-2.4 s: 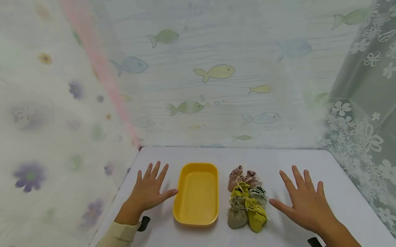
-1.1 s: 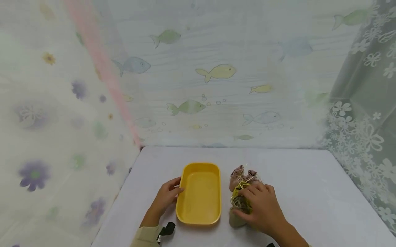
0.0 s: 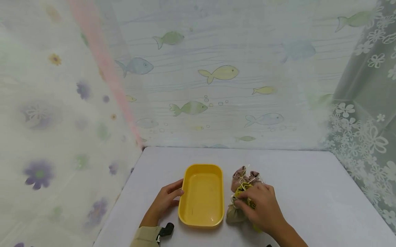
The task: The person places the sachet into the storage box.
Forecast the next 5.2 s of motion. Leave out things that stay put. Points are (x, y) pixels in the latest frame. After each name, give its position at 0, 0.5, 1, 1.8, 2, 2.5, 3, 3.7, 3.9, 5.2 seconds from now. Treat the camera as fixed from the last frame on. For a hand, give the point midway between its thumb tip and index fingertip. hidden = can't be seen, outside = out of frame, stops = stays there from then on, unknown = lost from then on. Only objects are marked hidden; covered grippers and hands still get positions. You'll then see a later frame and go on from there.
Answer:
gray-green drawstring sachet: (235, 213) (233, 205) (227, 195) (214, 186) (212, 185) (204, 180) (199, 179) stops
right hand: (234, 202) (233, 193) (226, 184) (212, 174) (208, 173) (200, 169) (196, 167) stops

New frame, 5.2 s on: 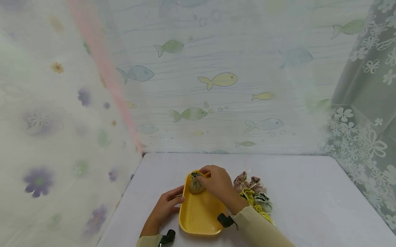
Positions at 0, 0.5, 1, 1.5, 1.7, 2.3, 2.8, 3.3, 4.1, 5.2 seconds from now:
right hand: (197, 174) (202, 177) (209, 180) (216, 188) (219, 190) (233, 197) (243, 204) (249, 210) (258, 215) (255, 210)

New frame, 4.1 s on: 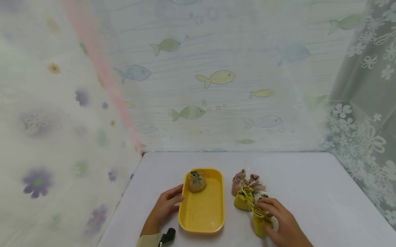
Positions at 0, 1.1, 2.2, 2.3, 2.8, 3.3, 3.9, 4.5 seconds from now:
yellow drawstring sachet: (262, 224) (257, 221) (246, 217) (245, 216) (242, 213) (238, 209) (231, 203) (227, 198)
right hand: (258, 212) (255, 208) (246, 206) (245, 206) (244, 203) (240, 199) (233, 191) (229, 187)

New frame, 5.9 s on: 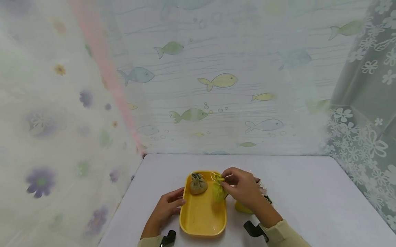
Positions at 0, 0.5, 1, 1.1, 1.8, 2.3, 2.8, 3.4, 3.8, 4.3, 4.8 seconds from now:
right hand: (219, 180) (216, 178) (213, 178) (213, 178) (212, 180) (211, 180) (213, 180) (220, 181) (225, 185) (236, 190) (240, 191)

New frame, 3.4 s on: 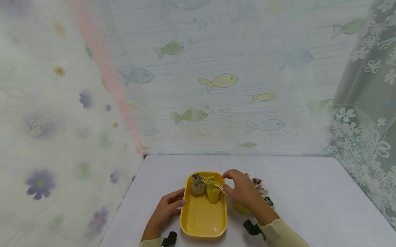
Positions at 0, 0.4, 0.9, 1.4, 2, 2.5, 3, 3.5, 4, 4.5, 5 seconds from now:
right hand: (221, 181) (226, 185) (237, 191) (241, 192) (240, 194) (246, 195) (247, 196) (246, 195) (246, 192) (247, 189) (244, 189)

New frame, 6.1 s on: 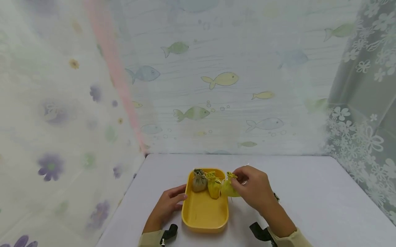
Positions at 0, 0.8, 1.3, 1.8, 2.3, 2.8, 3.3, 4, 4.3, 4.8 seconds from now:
yellow drawstring sachet: (230, 187) (212, 188) (205, 189) (200, 190) (198, 192) stops
right hand: (231, 178) (211, 177) (203, 178) (197, 179) (195, 182) (194, 185) (195, 185) (200, 185) (211, 186) (226, 185)

